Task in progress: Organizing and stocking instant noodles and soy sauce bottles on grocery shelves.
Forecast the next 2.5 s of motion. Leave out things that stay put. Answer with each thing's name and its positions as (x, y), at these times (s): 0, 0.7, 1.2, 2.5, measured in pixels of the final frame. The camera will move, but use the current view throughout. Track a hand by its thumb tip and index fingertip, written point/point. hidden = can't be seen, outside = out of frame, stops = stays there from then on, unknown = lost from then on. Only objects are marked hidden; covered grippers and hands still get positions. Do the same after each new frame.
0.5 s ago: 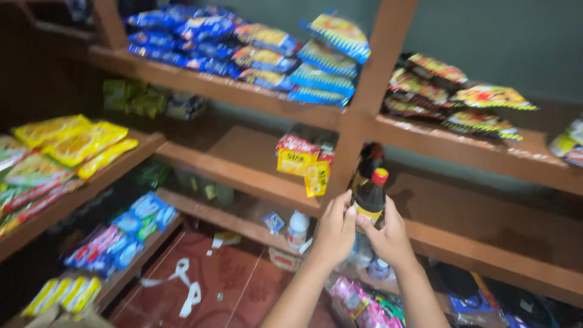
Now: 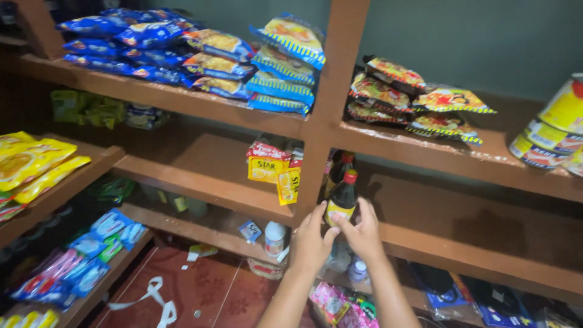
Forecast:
right hand: (334, 214)/(345, 198) (329, 212)/(349, 190) (369, 163)/(345, 161) (360, 164)/(342, 165)

